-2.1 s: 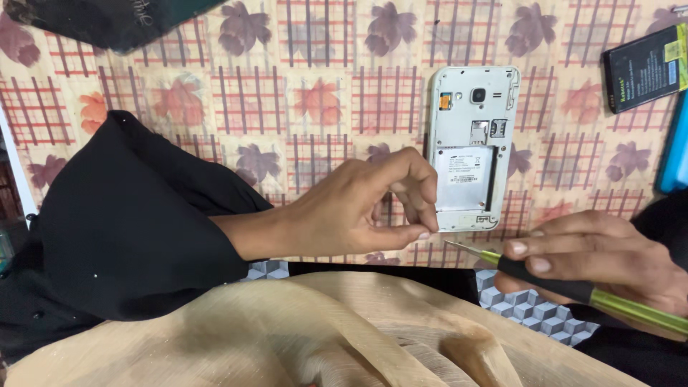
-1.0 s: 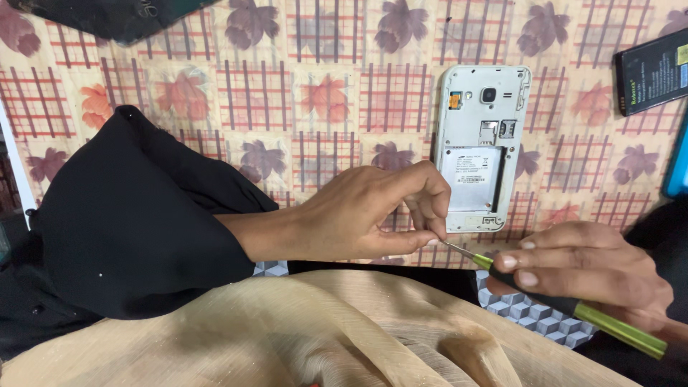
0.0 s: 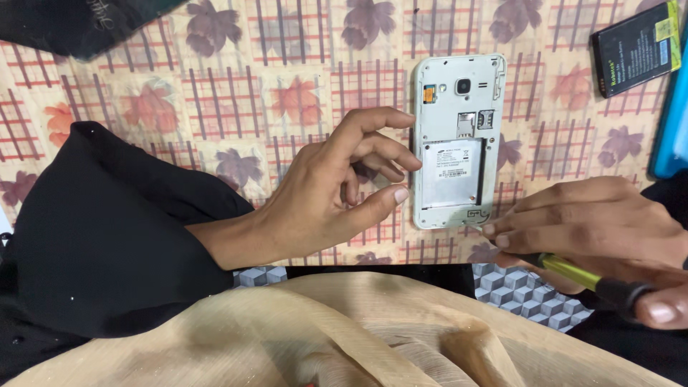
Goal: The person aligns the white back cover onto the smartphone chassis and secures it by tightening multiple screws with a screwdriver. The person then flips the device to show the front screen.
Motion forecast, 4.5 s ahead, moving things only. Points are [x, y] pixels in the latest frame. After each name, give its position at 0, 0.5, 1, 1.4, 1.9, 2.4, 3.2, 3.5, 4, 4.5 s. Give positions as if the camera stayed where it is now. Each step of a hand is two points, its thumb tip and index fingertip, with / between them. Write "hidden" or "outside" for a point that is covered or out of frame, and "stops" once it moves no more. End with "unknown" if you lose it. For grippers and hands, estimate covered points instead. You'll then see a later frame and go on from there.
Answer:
green and black screwdriver: [548, 261] [536, 268] [540, 272] [528, 265] [525, 276] [531, 275] [534, 276] [537, 274] [623, 272] [562, 276]
left hand: [397, 194]/[403, 121] [394, 180]/[406, 117] [182, 6]/[175, 14] [157, 2]/[169, 31] outside/[171, 25] outside/[179, 13] [339, 92]/[350, 77] [362, 123]/[366, 110] [440, 225]/[452, 200] [444, 226]/[455, 205]
right hand: [627, 284]/[525, 249] [597, 307]/[501, 256] [588, 304]/[512, 247] [590, 308]/[490, 247] [592, 304]/[523, 265] [598, 306]/[489, 260] [614, 315]/[506, 267] [625, 308]/[498, 262] [562, 281]/[581, 247] [524, 277]/[533, 247]

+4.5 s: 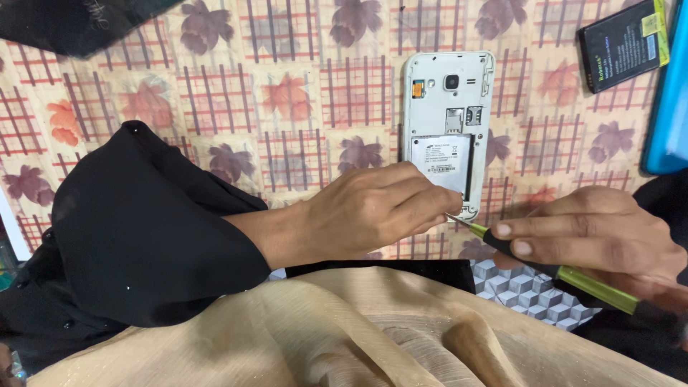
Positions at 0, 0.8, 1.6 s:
green and black screwdriver: [561, 272] [557, 281] [590, 280]
left hand: [442, 224]/[453, 202] [436, 219]/[458, 205] [436, 229]/[463, 192]
right hand: [524, 274]/[532, 244] [555, 283]/[529, 245] [545, 282]/[534, 256]

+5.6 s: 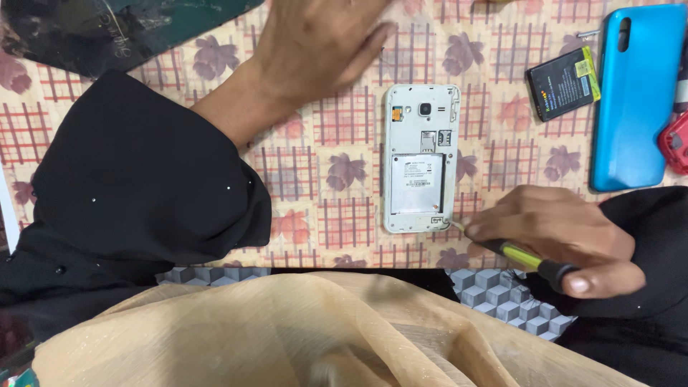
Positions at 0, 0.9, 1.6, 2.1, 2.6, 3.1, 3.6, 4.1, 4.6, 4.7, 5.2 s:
green and black screwdriver: [511, 252] [515, 220] [566, 172] [564, 179] [587, 202] [582, 213] [604, 195] [569, 113] [561, 75] [561, 74] [545, 60]
left hand: [369, 25]/[381, 7] [394, 39]/[375, 32] [441, 176]/[454, 141] [439, 175]/[458, 130] [449, 174]/[460, 117] [451, 177]/[465, 121] [448, 161]/[457, 111] [409, 102]/[406, 69] [415, 114]/[415, 72] stops
right hand: [570, 276]/[489, 233] [573, 234]/[497, 221] [523, 193]/[530, 157] [513, 204]/[509, 156] [523, 219]/[542, 178] [519, 221]/[536, 183] [548, 214]/[543, 175] [514, 121]/[672, 127] [517, 89]/[642, 74] [515, 89]/[646, 72] [502, 78]/[618, 12]

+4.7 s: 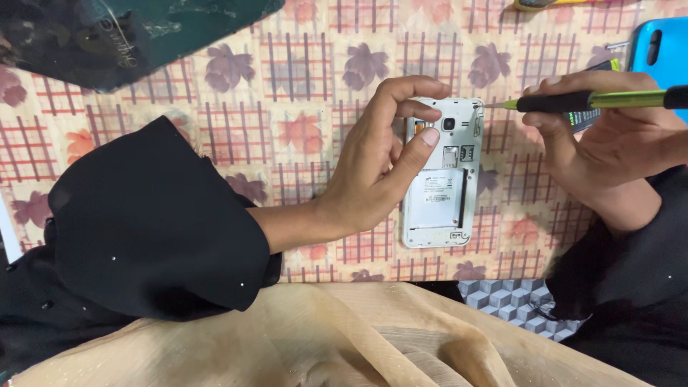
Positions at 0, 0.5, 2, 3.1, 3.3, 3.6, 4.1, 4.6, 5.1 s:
green and black screwdriver: [590, 100] [576, 87] [494, 171] [484, 174] [466, 200] [472, 177] [480, 184] [480, 177] [652, 122]
left hand: [433, 135]/[434, 91] [433, 136]/[437, 93] [424, 132]/[412, 76] [413, 126]/[414, 76] [412, 122]/[415, 77] [411, 121]/[416, 77] [413, 123]/[417, 79] [414, 119]/[420, 73] [447, 198]/[457, 102]
right hand: [536, 108]/outside [524, 99]/[668, 49] [518, 182]/[459, 167] [474, 202]/[480, 178] [485, 220]/[463, 182] [468, 206]/[494, 184] [429, 209]/[500, 174] [483, 194]/[471, 143] [550, 142]/[607, 111]

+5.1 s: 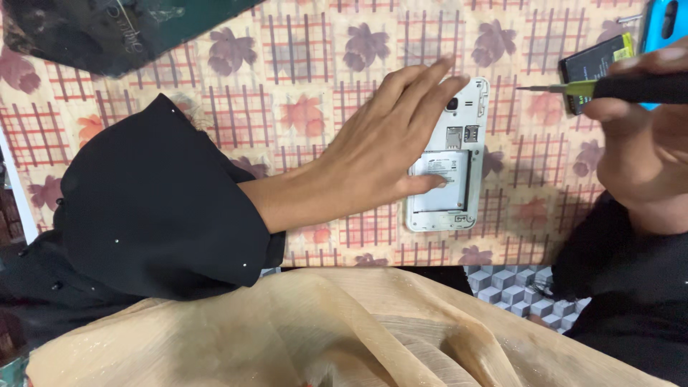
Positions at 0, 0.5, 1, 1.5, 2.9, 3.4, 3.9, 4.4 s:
green and black screwdriver: [661, 89] [567, 167] [545, 196] [517, 242] [513, 251] [515, 253] [523, 254] [512, 254]
left hand: [445, 181]/[452, 78] [433, 157]/[443, 101] [434, 152]/[445, 86] [429, 146]/[444, 79] stops
right hand: [551, 117]/[611, 79] [498, 174]/[524, 142] [489, 203]/[491, 184] [549, 258]/[532, 231] [559, 294]/[544, 278] [548, 301]/[559, 292] [566, 291]/[570, 282] [534, 298]/[561, 295]

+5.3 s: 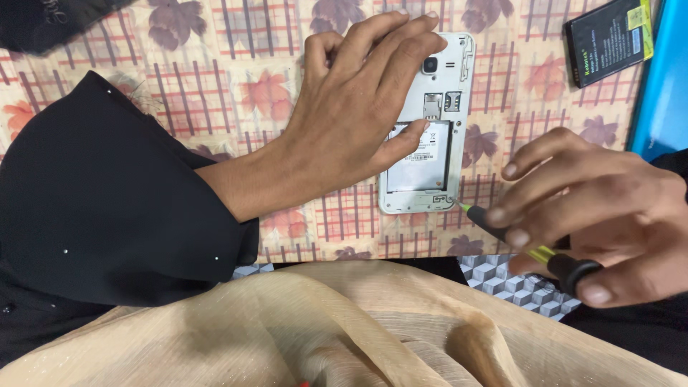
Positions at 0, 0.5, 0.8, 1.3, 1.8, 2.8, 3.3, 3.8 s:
green and black screwdriver: [527, 246] [524, 243] [524, 243] [526, 248] [532, 239] [508, 258] [496, 260] [490, 264]
left hand: [422, 125]/[430, 48] [424, 124]/[433, 46] [424, 126]/[432, 49] [425, 126]/[431, 50] [424, 127]/[430, 59] [427, 185]/[449, 107] [423, 182]/[448, 105] [423, 178]/[448, 105]
right hand: [550, 296]/[580, 298] [575, 280]/[560, 271] [571, 292]/[583, 281] [586, 301]/[583, 292] [598, 290]/[519, 257] [567, 270]/[525, 259] [560, 307]/[570, 302] [553, 322]/[530, 292]

